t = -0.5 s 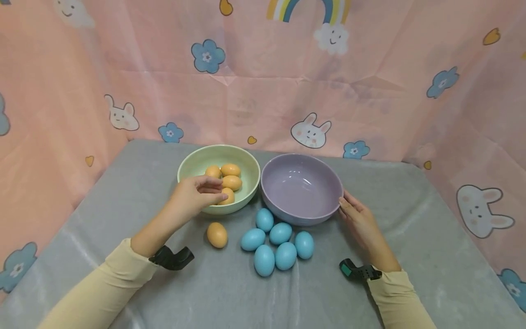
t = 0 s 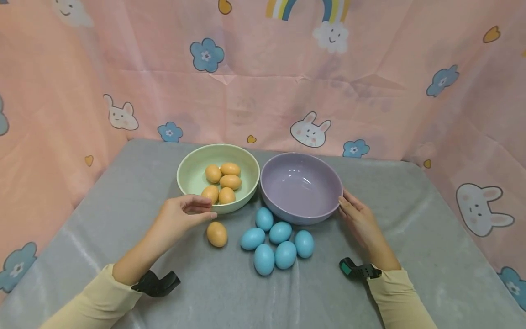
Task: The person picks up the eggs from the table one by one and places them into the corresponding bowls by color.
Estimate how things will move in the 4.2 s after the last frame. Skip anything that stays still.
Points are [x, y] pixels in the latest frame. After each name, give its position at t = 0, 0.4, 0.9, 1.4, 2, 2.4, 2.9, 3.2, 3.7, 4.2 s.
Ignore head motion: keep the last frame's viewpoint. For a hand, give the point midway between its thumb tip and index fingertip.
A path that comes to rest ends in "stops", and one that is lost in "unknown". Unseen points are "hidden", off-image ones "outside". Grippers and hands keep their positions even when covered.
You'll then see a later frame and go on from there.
orange egg: [217, 234] [217, 234] [217, 234] [217, 234] [218, 234] [218, 234] [218, 227] [215, 212] [211, 184] [210, 170]
left hand: [223, 209] [225, 219] [225, 224] [226, 227] [229, 230] [231, 231] [231, 225] [228, 208] [225, 182] [222, 167]

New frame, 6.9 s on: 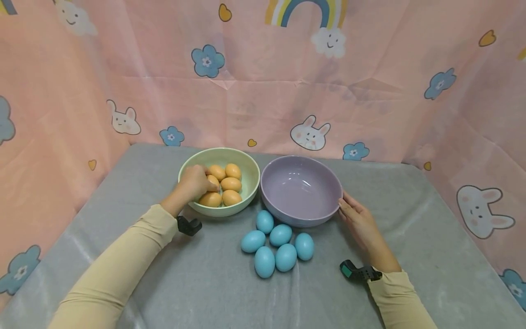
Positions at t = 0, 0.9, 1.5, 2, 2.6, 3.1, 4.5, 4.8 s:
left hand: [224, 184] [199, 160] [191, 167] stops
right hand: [344, 193] [344, 194] [345, 193] [345, 193] [343, 200] [334, 223] [311, 240] [309, 240]

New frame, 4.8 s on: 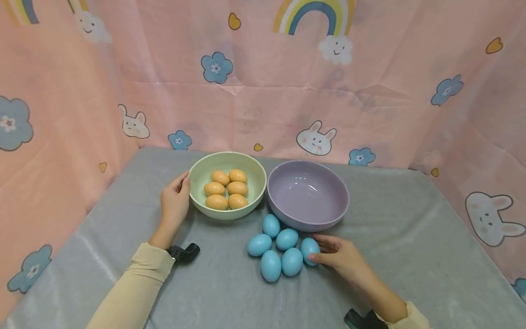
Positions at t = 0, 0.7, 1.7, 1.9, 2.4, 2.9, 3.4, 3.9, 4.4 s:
blue egg: [311, 251] [312, 251] [318, 233] [318, 227] [313, 215] [309, 205] [303, 197] [299, 193] [293, 192]
right hand: [316, 245] [317, 246] [324, 227] [323, 220] [320, 208] [316, 200] [310, 191] [306, 188] [300, 188]

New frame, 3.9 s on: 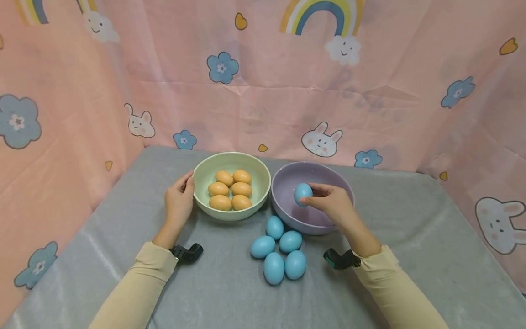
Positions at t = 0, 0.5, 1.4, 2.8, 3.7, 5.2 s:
blue egg: [303, 195] [297, 194] [292, 201] [289, 204] [298, 199] [298, 199]
right hand: [311, 190] [304, 190] [297, 197] [298, 198] [307, 223] [309, 257]

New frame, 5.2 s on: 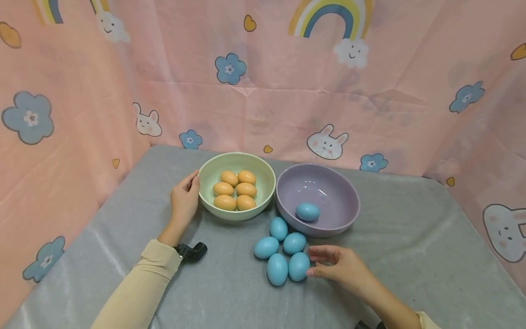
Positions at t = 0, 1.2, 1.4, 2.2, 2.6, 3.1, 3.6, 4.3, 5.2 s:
blue egg: [299, 267] [299, 266] [299, 266] [299, 267] [300, 266] [305, 257] [316, 240] [322, 220] [322, 205]
right hand: [313, 259] [305, 262] [306, 262] [305, 263] [306, 262] [311, 250] [323, 233] [330, 214] [329, 199]

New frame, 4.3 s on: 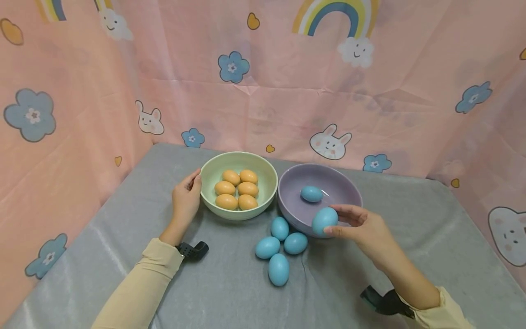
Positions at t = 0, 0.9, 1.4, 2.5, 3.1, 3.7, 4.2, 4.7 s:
blue egg: [325, 221] [325, 206] [323, 196] [323, 192] [321, 196] [298, 209] stops
right hand: [332, 215] [332, 200] [332, 190] [332, 186] [328, 191] [326, 194] [321, 200] [311, 222]

